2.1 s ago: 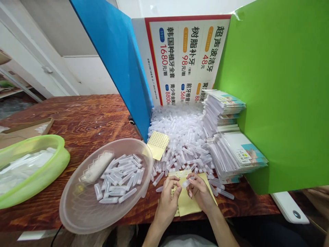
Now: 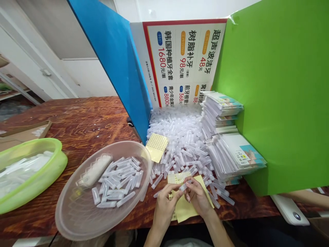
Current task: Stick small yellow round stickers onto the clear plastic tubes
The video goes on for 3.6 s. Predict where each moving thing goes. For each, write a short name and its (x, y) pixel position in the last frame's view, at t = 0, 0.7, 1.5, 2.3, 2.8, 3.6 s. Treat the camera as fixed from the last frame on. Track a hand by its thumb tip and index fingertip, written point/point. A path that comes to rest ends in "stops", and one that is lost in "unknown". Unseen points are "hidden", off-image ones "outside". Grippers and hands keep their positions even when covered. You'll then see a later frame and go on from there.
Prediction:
mostly peeled yellow sticker sheet: (191, 202) (191, 202) (181, 176) (179, 180) (178, 178) (177, 172)
clear plastic tube: (214, 200) (214, 200) (212, 199) (192, 191) (182, 188) (189, 194)
left hand: (183, 190)/(183, 187) (178, 199)/(174, 187) (160, 175)/(157, 176) (172, 194)/(168, 182) (168, 194)/(162, 184) (165, 181)/(163, 182)
right hand: (187, 182)/(186, 184) (175, 167)/(173, 164) (211, 190)/(210, 194) (192, 193)/(190, 188) (182, 193)/(179, 188) (183, 194)/(182, 194)

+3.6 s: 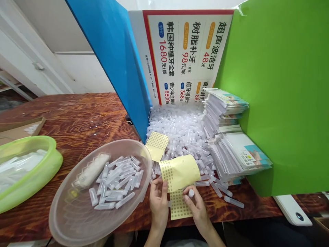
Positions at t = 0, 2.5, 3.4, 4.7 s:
mostly peeled yellow sticker sheet: (179, 172) (195, 181) (193, 183) (208, 192)
left hand: (166, 181)/(164, 182) (178, 192)/(180, 192) (176, 192)/(178, 193) (184, 196)/(183, 199)
right hand: (185, 195)/(183, 194) (184, 191)/(185, 188) (184, 193)/(183, 185) (187, 194)/(182, 189)

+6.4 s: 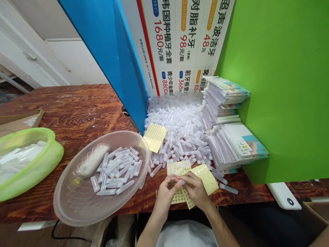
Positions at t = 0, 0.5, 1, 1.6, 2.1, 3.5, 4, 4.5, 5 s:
mostly peeled yellow sticker sheet: (204, 180) (204, 180) (204, 180) (195, 183) (178, 189) (176, 171) (187, 167) stops
clear plastic tube: (183, 183) (180, 181) (140, 149) hidden hidden hidden hidden hidden hidden
clear plastic tube: (229, 189) (229, 189) (229, 189) (229, 189) (228, 191) (188, 185) (190, 186) stops
left hand: (183, 181)/(181, 183) (180, 181)/(180, 183) (179, 187)/(180, 186) (185, 180)/(179, 172) (165, 184)/(166, 182) (168, 179)/(166, 170) (174, 178)/(173, 172) (172, 178)/(173, 174) (171, 177)/(172, 177)
right hand: (181, 182)/(176, 177) (180, 181)/(174, 176) (160, 156)/(148, 140) (215, 177)/(210, 172) (223, 185)/(223, 182) (173, 190)/(171, 184) (180, 187)/(176, 179) (178, 184)/(177, 175) (176, 185)/(176, 178)

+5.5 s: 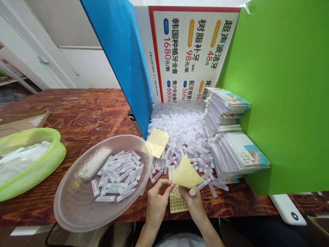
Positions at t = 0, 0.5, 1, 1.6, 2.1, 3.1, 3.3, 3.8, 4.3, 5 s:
clear plastic tube: (192, 192) (192, 192) (193, 187) (190, 193) (189, 197) (188, 197) (187, 200) (184, 166) hidden hidden
left hand: (173, 184)/(172, 185) (172, 184)/(172, 185) (174, 187)/(175, 189) (189, 196)/(184, 197) (190, 201)/(185, 202) (191, 204)/(184, 197) (191, 199)/(186, 200) (178, 193)/(178, 198) (150, 194)/(148, 185) (146, 193)/(144, 190)
right hand: (178, 191)/(177, 185) (179, 190)/(179, 186) (180, 183)/(181, 183) (188, 190)/(191, 199) (186, 192)/(189, 201) (189, 194)/(189, 200) (186, 191)/(187, 200) (182, 170)/(179, 163) (180, 171)/(175, 171) (169, 201)/(164, 205)

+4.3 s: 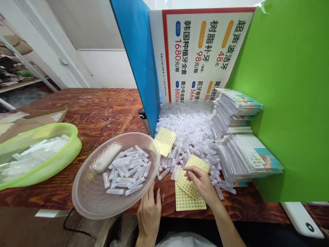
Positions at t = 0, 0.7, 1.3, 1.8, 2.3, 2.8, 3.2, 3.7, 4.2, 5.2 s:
mostly peeled yellow sticker sheet: (193, 174) (193, 174) (194, 177) (195, 172) (200, 178) (204, 181) (205, 183) (202, 186) (203, 173) (209, 184)
clear plastic tube: hidden (154, 184) (207, 185) (209, 195) (206, 190) (206, 194) (206, 196) (205, 198) (206, 183) (193, 195)
left hand: (156, 191)/(154, 181) (152, 189)/(151, 187) (190, 192)/(183, 176) (186, 182)/(183, 173) (188, 186)/(186, 177) (187, 186)/(187, 184) (186, 186)/(185, 187) (183, 188)/(181, 191) (180, 186)/(178, 190) (194, 194)/(192, 197)
right hand: (187, 170)/(182, 170) (176, 199)/(170, 202) (202, 184)/(197, 181) (202, 190)/(199, 187) (194, 184)/(189, 184) (194, 187)/(190, 183) (194, 190)/(190, 184) (190, 195)/(188, 185) (199, 182)/(201, 180) (191, 195)/(187, 197)

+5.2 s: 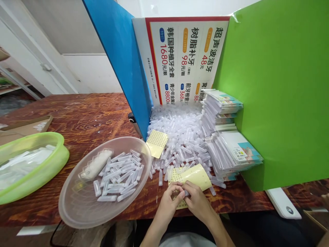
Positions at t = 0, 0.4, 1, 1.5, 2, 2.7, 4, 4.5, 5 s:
mostly peeled yellow sticker sheet: (194, 178) (194, 178) (194, 178) (194, 178) (187, 183) (186, 168) (190, 177) stops
clear plastic tube: (186, 193) (186, 193) (179, 172) hidden hidden hidden hidden hidden hidden
clear plastic tube: (161, 178) (161, 178) (161, 178) (161, 178) (199, 177) (194, 190) hidden hidden hidden
left hand: (186, 192)/(184, 195) (183, 189)/(182, 190) (173, 186)/(175, 187) (160, 182)/(159, 181) (181, 189)/(177, 182) (174, 182)/(173, 177) (174, 183)/(174, 181) (176, 183)/(175, 187) (175, 187)/(173, 190)
right hand: (184, 194)/(180, 196) (183, 193)/(179, 195) (178, 178)/(173, 167) (168, 174)/(163, 176) (194, 179)/(193, 179) (190, 195)/(185, 183) (181, 186)/(180, 178) (185, 189)/(187, 179) (184, 195)/(186, 181)

